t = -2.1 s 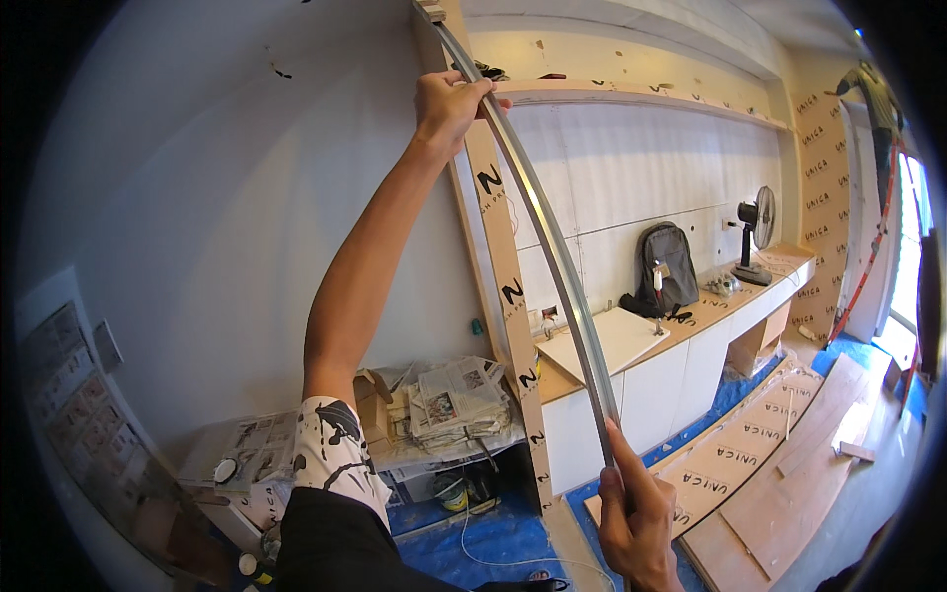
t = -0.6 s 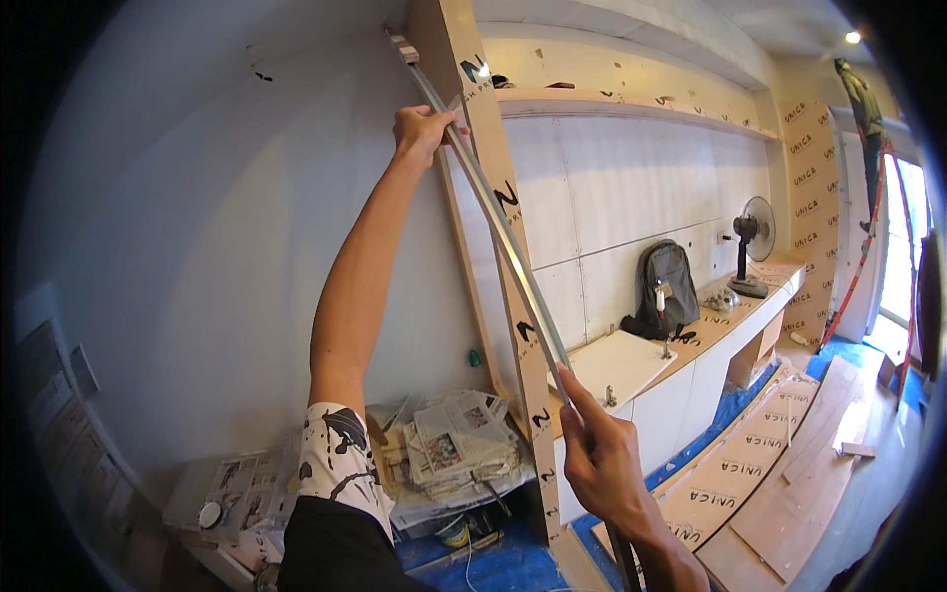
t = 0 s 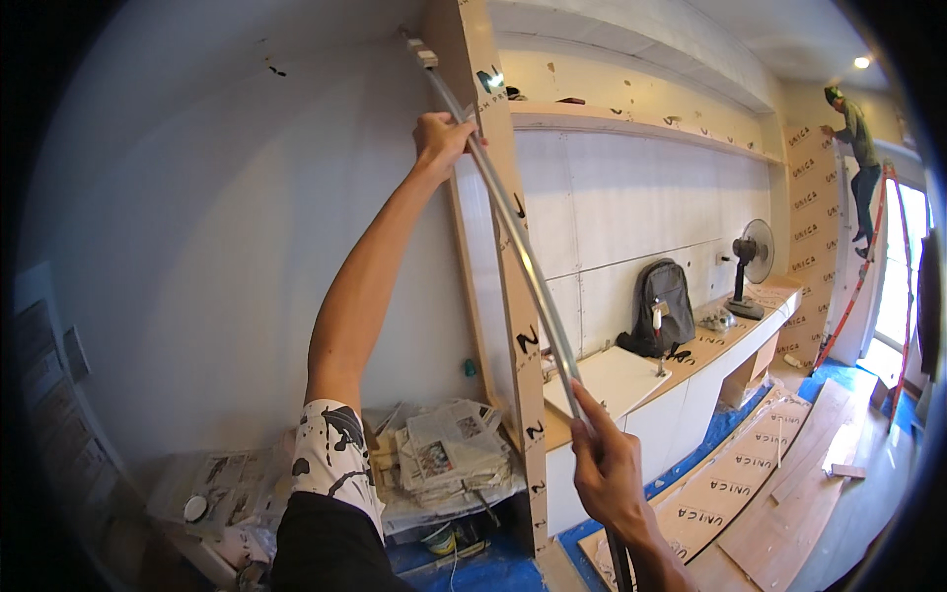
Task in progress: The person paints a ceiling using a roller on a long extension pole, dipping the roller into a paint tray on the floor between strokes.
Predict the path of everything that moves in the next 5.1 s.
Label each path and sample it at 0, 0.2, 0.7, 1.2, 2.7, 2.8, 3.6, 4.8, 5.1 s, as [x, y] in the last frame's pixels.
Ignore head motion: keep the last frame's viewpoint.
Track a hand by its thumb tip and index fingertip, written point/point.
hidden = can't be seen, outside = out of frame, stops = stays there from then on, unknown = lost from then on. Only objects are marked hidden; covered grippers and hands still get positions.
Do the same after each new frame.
paint roller on long metal extension pole: [521, 244] [568, 280] [670, 455] [557, 438] [478, 330] [478, 356] [355, 553] [368, 271] [348, 365]
left hand: [476, 125]/[474, 130] [497, 110]/[497, 117] [547, 104]/[541, 117] [448, 76]/[447, 88] [417, 100]/[420, 112] [414, 94]/[418, 107] [306, 89]/[316, 102] [354, 144]/[357, 149] [330, 130]/[339, 135]
right hand: [577, 430]/[577, 383] [632, 526]/[636, 472] outside outside outside/[561, 579] outside unknown

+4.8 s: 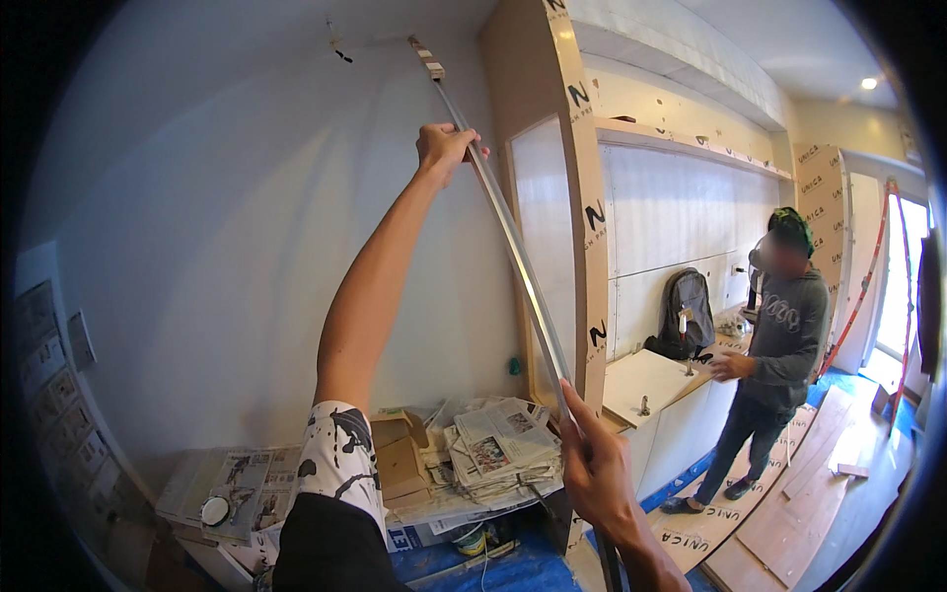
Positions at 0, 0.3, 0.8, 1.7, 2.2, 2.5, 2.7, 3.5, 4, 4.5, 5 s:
paint roller on long metal extension pole: [516, 252] [588, 319] [696, 530] [461, 292] [437, 257] [446, 267] [455, 301] [570, 557] [634, 369] [511, 259] [519, 253]
left hand: [475, 134]/[477, 139] [512, 115]/[514, 121] [535, 91]/[537, 107] [423, 123]/[426, 128] [416, 142]/[418, 146] [420, 139]/[423, 144] [421, 127]/[423, 134] [451, 88]/[459, 104] [513, 80]/[515, 93] [469, 131]/[469, 137] [477, 135]/[478, 139]
right hand: [567, 433]/[569, 383] [637, 570]/[647, 519] unknown

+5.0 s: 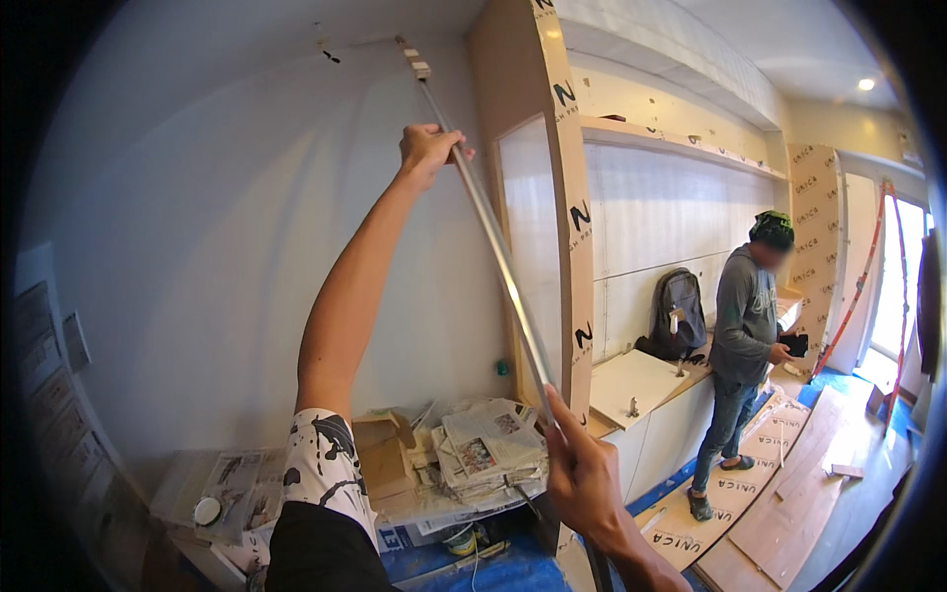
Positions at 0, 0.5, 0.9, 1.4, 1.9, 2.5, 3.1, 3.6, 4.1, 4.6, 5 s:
paint roller on long metal extension pole: [500, 255] [689, 382] [806, 469] [704, 340] [551, 248] [561, 245] [765, 388] [862, 414] [762, 305] [606, 239] [624, 238]
left hand: [460, 134]/[461, 139] [535, 79]/[543, 94] [633, 84]/[642, 103] [578, 90]/[575, 97] [500, 130]/[500, 132] [509, 129]/[508, 132] [637, 91]/[628, 99] [718, 90]/[709, 93] [633, 86]/[630, 91] [546, 124]/[541, 123] [566, 135]/[562, 129]
right hand: [555, 443]/[556, 390] outside unknown

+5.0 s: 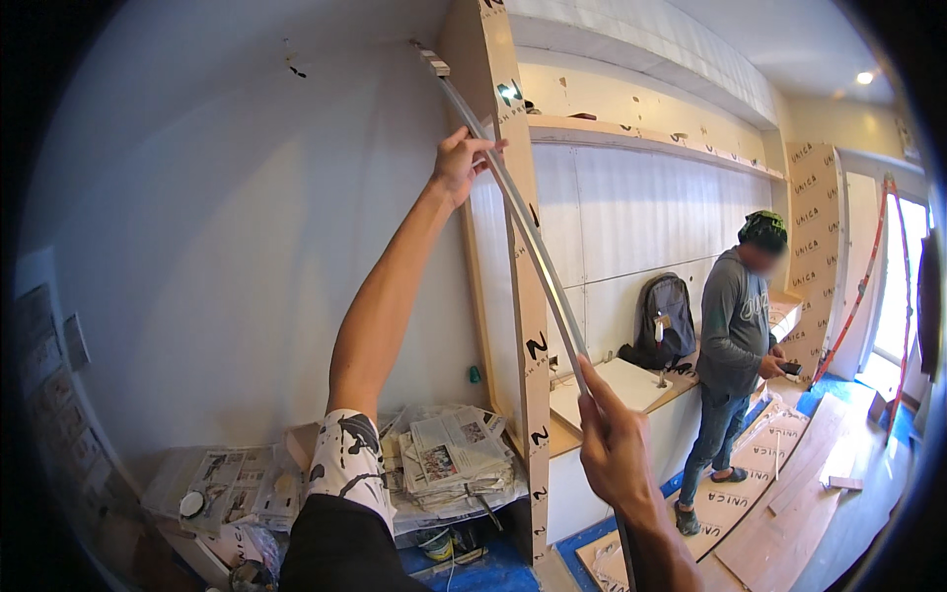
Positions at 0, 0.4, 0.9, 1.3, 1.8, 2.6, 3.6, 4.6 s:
paint roller on long metal extension pole: [536, 255] [622, 308] [808, 464] [807, 542] [816, 448] [603, 280] [588, 282] [554, 267]
left hand: [490, 143]/[486, 136] [544, 126]/[550, 111] [659, 72]/[653, 66] [732, 119]/[709, 97] [702, 105]/[692, 91] [543, 140]/[548, 131] [541, 148]/[542, 136] [514, 157]/[516, 145]
right hand: [585, 405]/[586, 360] [664, 574]/[669, 522] unknown

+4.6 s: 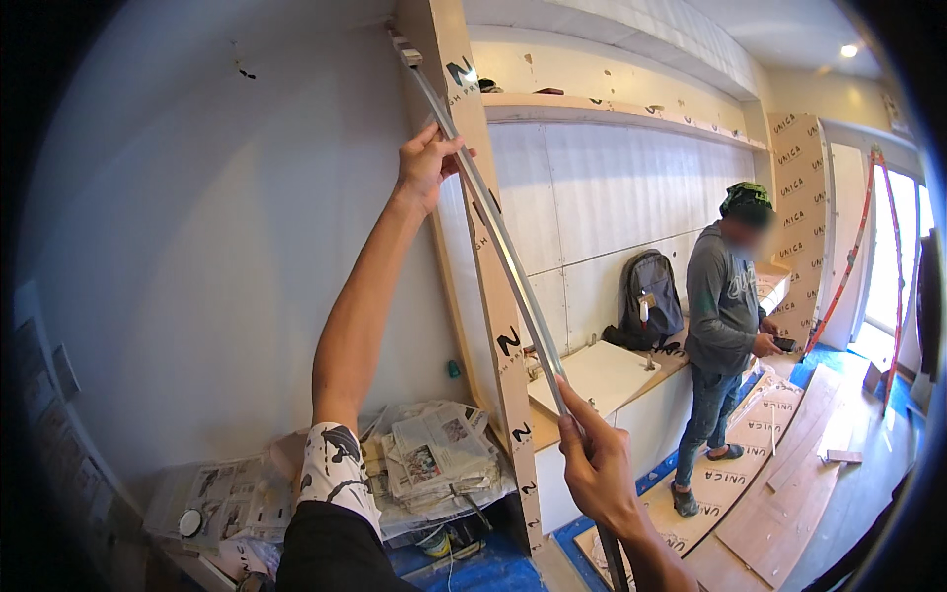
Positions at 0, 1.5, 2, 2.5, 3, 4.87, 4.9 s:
paint roller on long metal extension pole: [509, 259] [479, 340] [436, 269] [501, 382] outside [395, 584] outside
left hand: [462, 138]/[464, 124] [421, 146]/[426, 127] [404, 156]/[406, 146] [434, 162]/[438, 135] [389, 243]/[405, 177] [380, 574]/[381, 570] [377, 584]/[379, 578]
right hand: [565, 423]/[562, 378] [552, 565]/[556, 510] [479, 409]/[478, 367] outside/[578, 556] outside outside outside

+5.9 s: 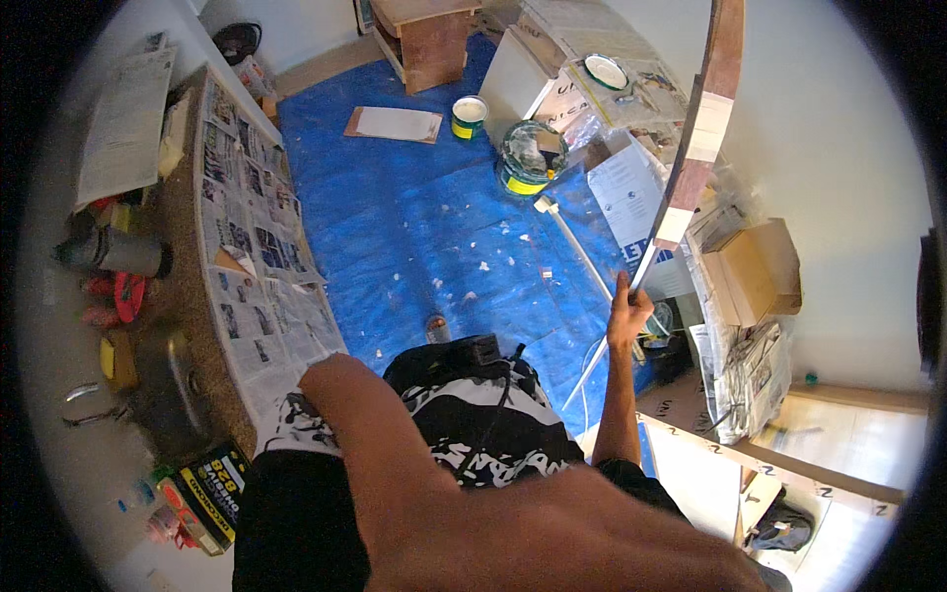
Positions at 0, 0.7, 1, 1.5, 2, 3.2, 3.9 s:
paint roller on long metal extension pole: [633, 289] [618, 179] [612, 150] [601, 151] [599, 156] [608, 99] [560, 113]
left hand: [640, 536]/[686, 550] [758, 167]/[777, 218] [756, 111]/[770, 159] [594, 20]/[627, 50] [433, 33]/[460, 12] [543, 167]/[541, 171] [378, 113]/[377, 116]
right hand: [622, 276]/[620, 304] [605, 179]/[607, 201] [601, 150]/[603, 171] [586, 154]/[591, 172] [590, 155]/[596, 169] [597, 90]/[608, 109] [548, 118]/[555, 133]

